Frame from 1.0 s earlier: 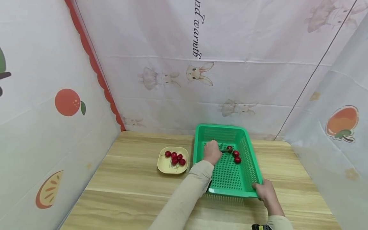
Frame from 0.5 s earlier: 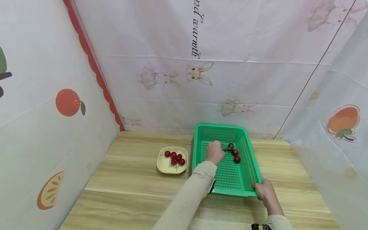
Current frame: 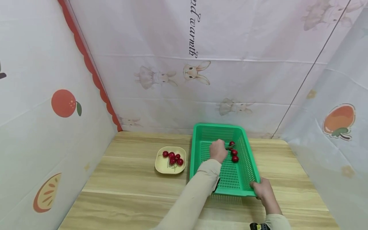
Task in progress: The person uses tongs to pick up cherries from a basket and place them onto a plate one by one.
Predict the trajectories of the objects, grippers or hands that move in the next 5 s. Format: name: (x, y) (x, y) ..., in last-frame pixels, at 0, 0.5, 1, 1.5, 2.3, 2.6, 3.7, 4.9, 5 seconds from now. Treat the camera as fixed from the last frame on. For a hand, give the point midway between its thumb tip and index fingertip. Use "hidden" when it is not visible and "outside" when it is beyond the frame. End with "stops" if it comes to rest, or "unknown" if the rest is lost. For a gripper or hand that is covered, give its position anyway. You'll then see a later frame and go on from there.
metal tongs: (229, 148) (230, 146) (224, 143) (221, 145) (216, 146) (215, 148) (192, 153) (160, 162) (158, 163)
red cherry: (232, 144) (232, 143) (227, 141) (224, 143) (221, 141) (223, 143) (204, 141) (173, 144) (170, 145)
left hand: (221, 148) (222, 145) (219, 144) (213, 145) (207, 147) (207, 150) (182, 160) (152, 172) (150, 174)

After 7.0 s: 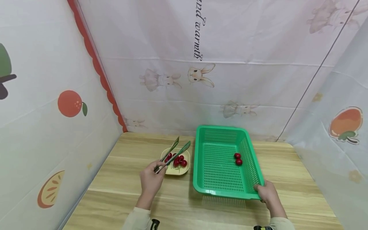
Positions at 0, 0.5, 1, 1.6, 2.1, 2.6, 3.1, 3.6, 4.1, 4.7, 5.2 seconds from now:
metal tongs: (172, 157) (184, 150) (199, 144) (213, 145) (224, 147) (229, 152) (229, 153) (230, 154) (232, 153) (231, 151) (224, 149)
red cherry: (237, 156) (237, 156) (237, 156) (237, 156) (237, 156) (237, 156) (236, 154) (236, 154) (235, 152) (234, 150) (230, 147)
left hand: (163, 166) (177, 157) (191, 150) (205, 147) (215, 148) (221, 152) (220, 150) (220, 155) (223, 155) (220, 151) (212, 153)

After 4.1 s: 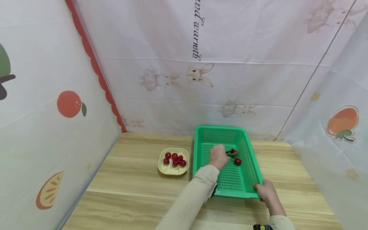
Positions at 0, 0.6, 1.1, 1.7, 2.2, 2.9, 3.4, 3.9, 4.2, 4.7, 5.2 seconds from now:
metal tongs: (231, 153) (230, 151) (223, 150) (215, 149) (203, 149) (185, 148) (175, 152) (170, 160) (170, 164) (168, 164) (167, 158)
red cherry: (233, 152) (233, 150) (229, 147) (224, 145) (214, 142) (199, 137) (189, 138) (184, 148) (184, 152) (183, 156) (183, 156)
left hand: (222, 155) (219, 152) (211, 153) (206, 150) (195, 151) (178, 153) (166, 158) (161, 167) (160, 170) (159, 169) (159, 162)

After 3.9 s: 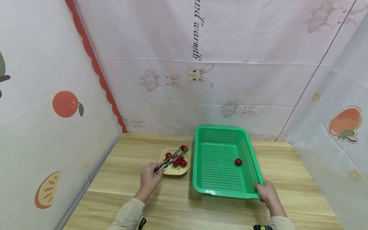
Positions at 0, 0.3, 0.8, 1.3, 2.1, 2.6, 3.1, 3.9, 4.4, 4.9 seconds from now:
metal tongs: (170, 160) (170, 164) (168, 164) (167, 158) (183, 148) (197, 151) (210, 153) (226, 154) (229, 156) (230, 156)
red cherry: (184, 148) (184, 152) (183, 156) stops
left hand: (161, 167) (160, 170) (159, 169) (159, 162) (175, 152) (187, 154) (203, 154) (218, 152) (222, 153) (224, 153)

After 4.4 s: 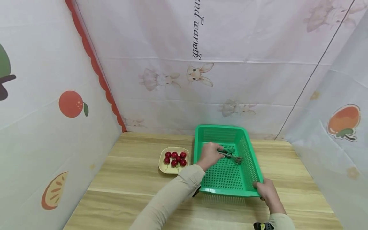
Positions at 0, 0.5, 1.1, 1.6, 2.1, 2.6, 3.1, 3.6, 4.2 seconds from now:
metal tongs: (229, 155) (230, 155) (230, 156) (230, 154) (228, 152) (229, 150) (227, 152) (219, 155) (208, 155)
red cherry: (238, 160) (238, 160) (237, 159) (234, 156) (230, 152) (230, 149) (230, 150) (226, 151) (218, 150)
left hand: (222, 152) (224, 152) (218, 153) (219, 152) (219, 152) (222, 149) (221, 150) (212, 154) (201, 156)

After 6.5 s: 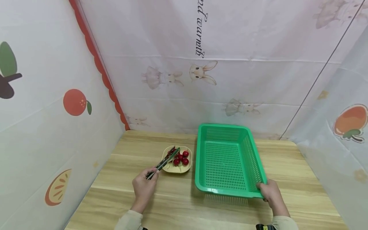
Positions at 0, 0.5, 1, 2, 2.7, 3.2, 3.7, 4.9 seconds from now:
metal tongs: (163, 162) (161, 163) (161, 162) (147, 150) (147, 153) stops
red cherry: (174, 151) (171, 153) (174, 159) stops
left hand: (155, 170) (153, 170) (152, 169) (142, 156) (142, 157) (140, 158) (139, 163) (140, 169)

